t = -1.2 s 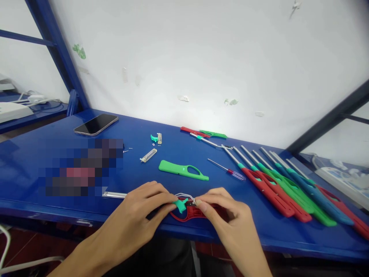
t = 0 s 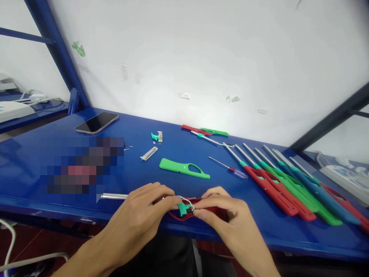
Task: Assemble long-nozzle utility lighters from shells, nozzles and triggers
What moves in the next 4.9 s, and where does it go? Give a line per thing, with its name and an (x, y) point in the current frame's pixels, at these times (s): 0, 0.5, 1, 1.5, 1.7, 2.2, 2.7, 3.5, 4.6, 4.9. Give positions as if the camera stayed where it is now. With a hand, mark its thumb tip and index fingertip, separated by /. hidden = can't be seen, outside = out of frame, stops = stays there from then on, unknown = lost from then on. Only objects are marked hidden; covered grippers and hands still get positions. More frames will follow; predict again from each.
open red lighter body with metal nozzle: (188, 213) (189, 215) (188, 214) (187, 214) (187, 216) (188, 215) (188, 217) (186, 212) (186, 202) (183, 200)
teal lighter trigger: (183, 209) (186, 211) (184, 208) (184, 207) (185, 208) (186, 207) (186, 208) (185, 201) stops
left hand: (161, 199)/(183, 204) (160, 201)/(185, 206) (168, 199)/(187, 200) (169, 197)/(185, 198) (167, 199)/(186, 202) (178, 219)/(192, 213) (180, 218)/(191, 213) (158, 201)/(170, 195) (157, 187)/(169, 184) (158, 176)/(169, 180)
right hand: (192, 209)/(190, 211) (192, 212)/(196, 213) (192, 211)/(193, 214) (193, 210)/(194, 213) (193, 210)/(195, 213) (195, 210)/(198, 217) (197, 215)/(193, 219) (191, 224)/(190, 195) (203, 170)/(199, 163) (217, 157)/(213, 157)

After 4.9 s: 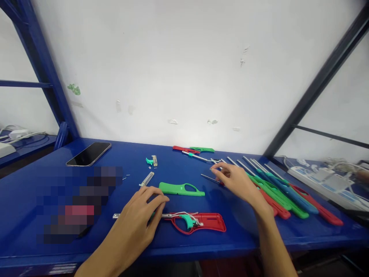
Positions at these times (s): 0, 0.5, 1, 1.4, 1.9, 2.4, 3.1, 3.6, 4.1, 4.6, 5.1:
open red lighter body with metal nozzle: (188, 222) (191, 222) (189, 223) (193, 221) (193, 221) (193, 221) (204, 222) (195, 221) (186, 223) stops
red lighter shell half: (185, 149) (185, 149) (189, 147) (205, 156) (182, 201) (211, 180) (240, 175) (235, 178) (209, 179) (218, 187) (218, 187)
left hand: (162, 203)/(172, 204) (161, 203)/(172, 203) (160, 205)/(170, 209) (160, 204)/(170, 188) (176, 213)/(174, 192) (178, 220)/(182, 201) (191, 229)/(202, 216) (174, 220)/(182, 205) (149, 198)/(153, 190) (115, 183)/(122, 179) (119, 179)/(122, 181)

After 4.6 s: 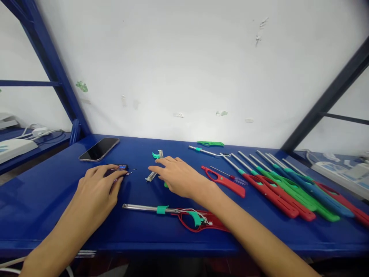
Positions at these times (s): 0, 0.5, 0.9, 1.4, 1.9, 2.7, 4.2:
clear lighter gas tank: (152, 175) (156, 178) (158, 175) (166, 180) (167, 189) (168, 188) (159, 200)
left hand: (120, 177)/(127, 173) (125, 173)/(128, 175) (126, 172)/(128, 177) (150, 176)/(150, 180) (159, 186)/(159, 191) (157, 187)/(158, 183) (140, 197)/(140, 221)
right hand: (166, 176)/(151, 170) (165, 175)/(159, 175) (171, 170)/(162, 173) (176, 179)/(171, 182) (171, 190)/(169, 193) (177, 192)/(165, 190) (168, 207)/(162, 214)

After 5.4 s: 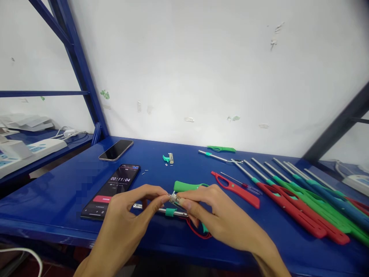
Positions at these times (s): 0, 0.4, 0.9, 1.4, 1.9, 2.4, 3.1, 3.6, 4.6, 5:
clear lighter gas tank: (177, 200) (176, 201) (171, 205) (181, 196) (178, 197) (179, 197) (174, 204) (169, 206) (175, 205) (173, 205)
left hand: (166, 194)/(169, 202) (160, 195)/(166, 199) (153, 197)/(166, 200) (162, 194)/(166, 197) (163, 196)/(169, 198) (164, 197)/(171, 198) (155, 197)/(165, 205) (150, 198)/(163, 206) (163, 204)/(164, 214) (159, 204)/(169, 208)
right hand: (179, 199)/(187, 226) (177, 200)/(193, 224) (171, 216)/(182, 238) (182, 195)/(185, 217) (181, 197)/(185, 219) (180, 198)/(187, 220) (177, 207)/(191, 233) (171, 211)/(186, 239) (177, 205)/(198, 236) (177, 205)/(195, 234)

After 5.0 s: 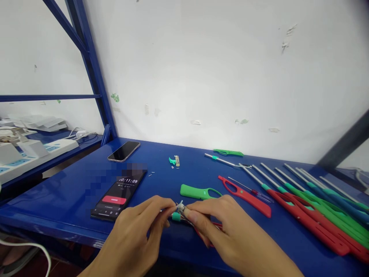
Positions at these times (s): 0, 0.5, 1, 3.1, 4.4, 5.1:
open red lighter body with metal nozzle: (184, 219) (184, 219) (184, 219) (184, 219) (236, 230) (236, 234)
clear lighter gas tank: (182, 209) (181, 210) (179, 212) (246, 222) (239, 223) (236, 224)
left hand: (168, 207)/(178, 212) (166, 208)/(176, 211) (162, 204)/(171, 214) (213, 218)/(221, 225) (217, 215)/(226, 219) (221, 217)/(229, 223)
right hand: (186, 209)/(205, 240) (186, 211)/(204, 242) (183, 214)/(203, 246) (251, 225)/(245, 237) (245, 218)/(243, 235) (243, 219)/(242, 239)

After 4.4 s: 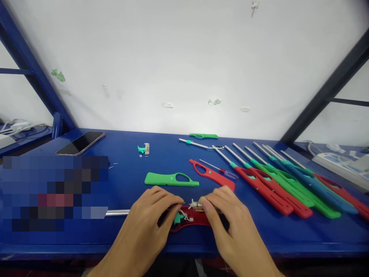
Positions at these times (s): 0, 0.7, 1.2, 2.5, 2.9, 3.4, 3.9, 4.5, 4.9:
open red lighter body with metal nozzle: (186, 217) (187, 221) (188, 222) (191, 225) (189, 225) (184, 220) (184, 220) (185, 219) (193, 220)
left hand: (177, 202)/(185, 204) (180, 204)/(188, 208) (181, 206)/(187, 213) (182, 211)/(186, 218) (178, 209)/(185, 216) (168, 214)/(173, 204) (165, 215)/(173, 211) (163, 215)/(174, 209) (179, 222)/(194, 215)
right hand: (204, 200)/(201, 217) (201, 202)/(201, 221) (202, 204)/(197, 220) (202, 209)/(189, 207) (201, 212)/(188, 206) (200, 206)/(197, 209) (204, 204)/(197, 211) (199, 206)/(192, 206) (200, 205)/(198, 212)

